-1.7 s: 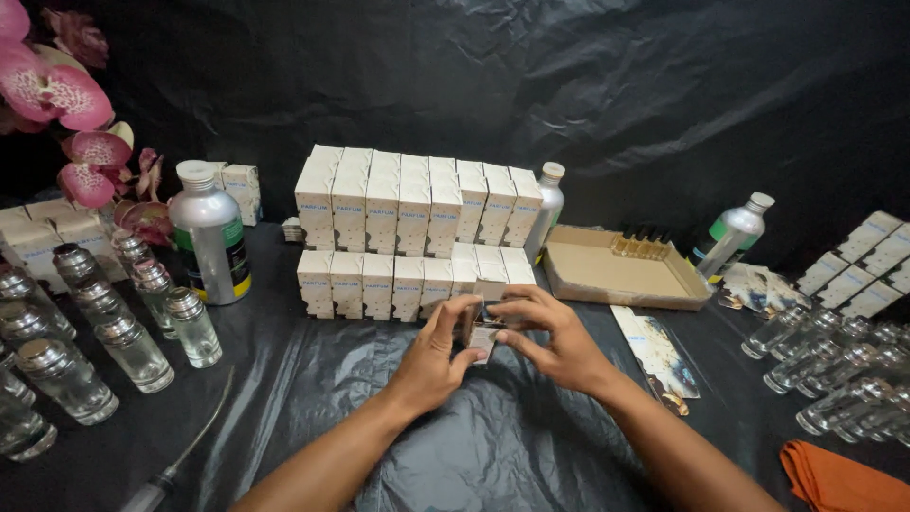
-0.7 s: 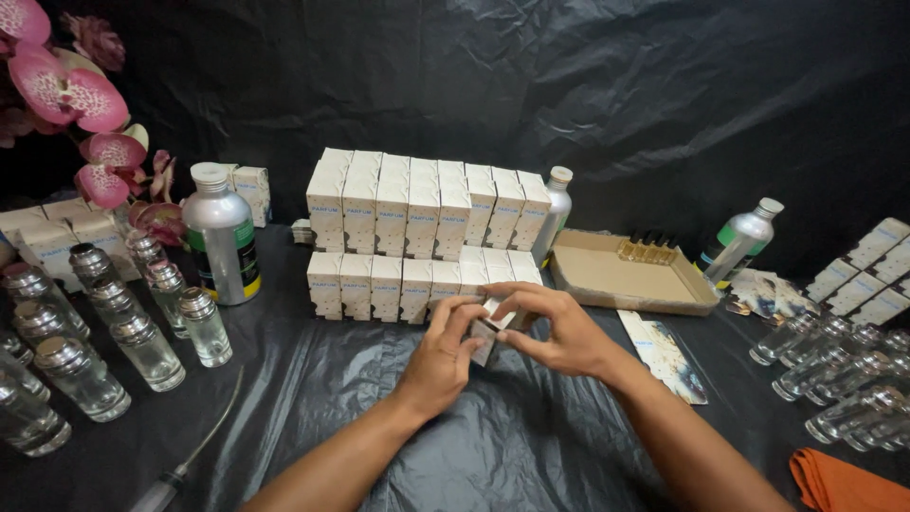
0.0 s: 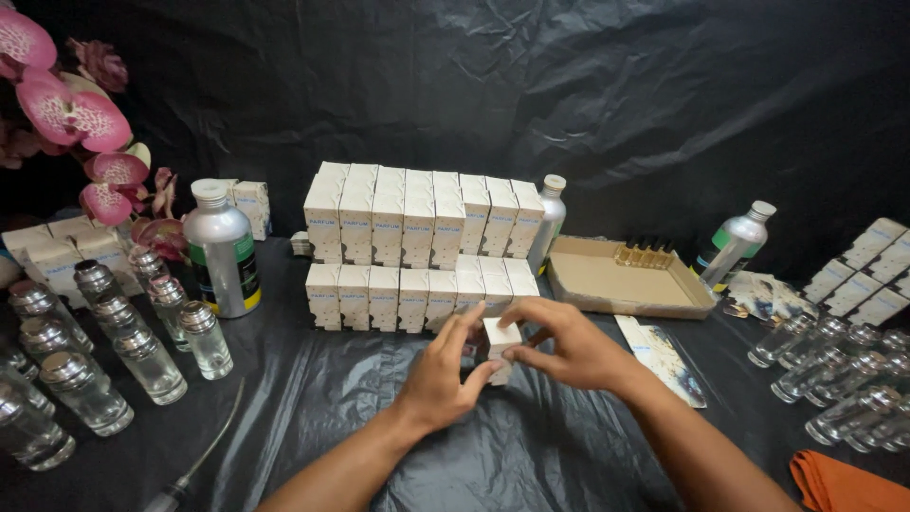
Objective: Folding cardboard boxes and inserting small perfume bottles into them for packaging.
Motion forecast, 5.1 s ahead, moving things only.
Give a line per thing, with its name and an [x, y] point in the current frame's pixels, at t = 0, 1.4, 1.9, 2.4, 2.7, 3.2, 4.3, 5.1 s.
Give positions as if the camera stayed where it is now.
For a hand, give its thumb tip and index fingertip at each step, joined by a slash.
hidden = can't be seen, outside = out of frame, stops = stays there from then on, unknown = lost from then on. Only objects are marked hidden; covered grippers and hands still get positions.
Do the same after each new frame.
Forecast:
small white perfume box: [500, 350] [476, 238] stops
printed folding perfume carton: [663, 363] [663, 363] [663, 363] [664, 367] [665, 371] [693, 328] [532, 232] [532, 223]
left hand: [501, 365]/[483, 301] [448, 232]/[454, 209] [544, 269]/[536, 256] [641, 361]/[645, 362] [642, 374]/[646, 369] [716, 322]/[654, 306] [525, 239]/[506, 207] [515, 223]/[521, 210]
right hand: [503, 352]/[500, 334] [488, 244]/[482, 207] [550, 249]/[549, 232] [653, 364]/[675, 356] [653, 377]/[672, 374] [697, 325]/[703, 312] [530, 239]/[563, 237] [526, 226]/[554, 246]

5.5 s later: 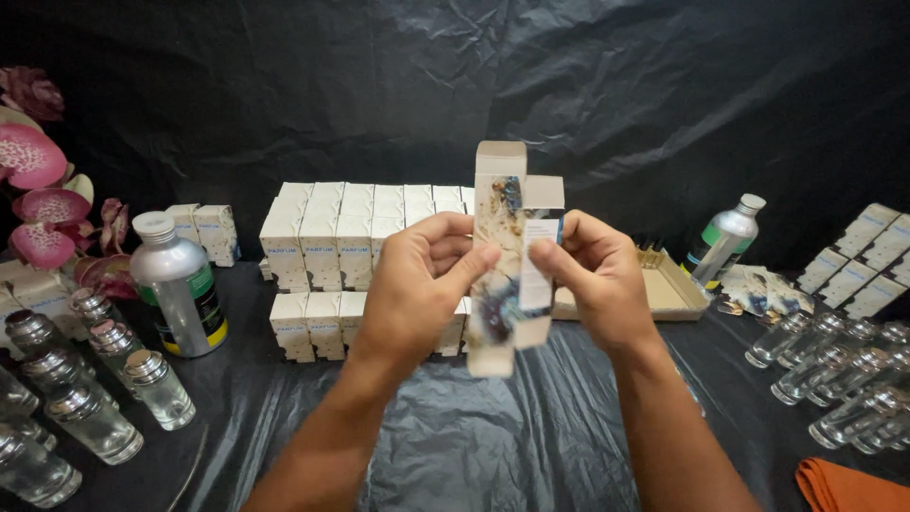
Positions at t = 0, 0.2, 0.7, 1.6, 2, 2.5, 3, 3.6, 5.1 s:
printed folding perfume carton: [510, 259] [516, 257] [503, 269] [525, 295] [536, 311] [539, 318] [541, 318] [538, 316] [529, 297]
left hand: [502, 248]/[502, 232] [502, 254]/[503, 241] [495, 258]/[496, 246] [524, 327]/[510, 262] [534, 354]/[526, 292] [536, 348]/[529, 290] [535, 346]/[529, 286] [530, 342]/[524, 284] [520, 278]/[492, 204]
right hand: [527, 242]/[542, 255] [510, 251]/[546, 278] [530, 254]/[531, 234] [576, 207]/[552, 202] [548, 249]/[541, 246] [541, 259]/[538, 252] [540, 259]/[536, 247] [549, 258]/[537, 243] [531, 319]/[529, 254]

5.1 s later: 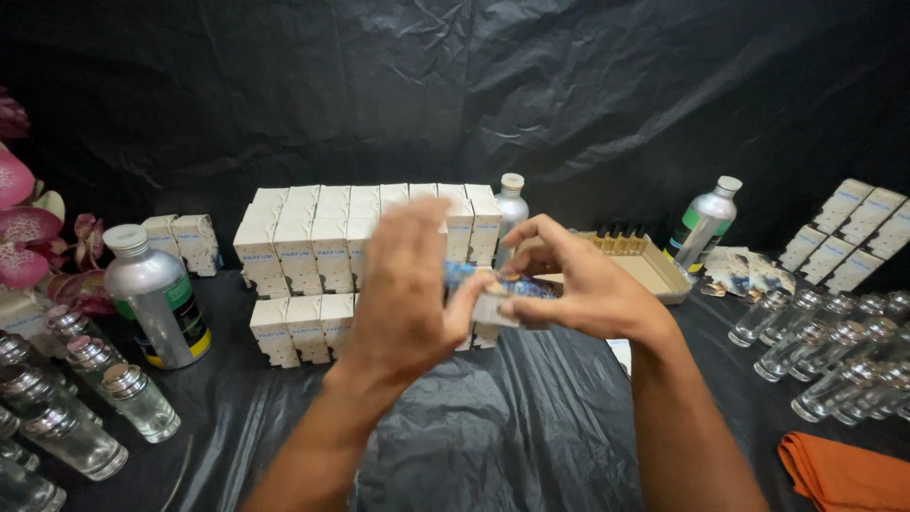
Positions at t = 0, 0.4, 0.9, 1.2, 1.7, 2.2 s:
printed folding perfume carton: [493, 292] [500, 309] [507, 309] stops
left hand: [490, 272]/[458, 200] [490, 333]/[493, 270] [506, 346]/[497, 276] [506, 348]/[500, 288] stops
right hand: [506, 312]/[502, 247] [524, 256]/[506, 237] [522, 252]/[515, 245] stops

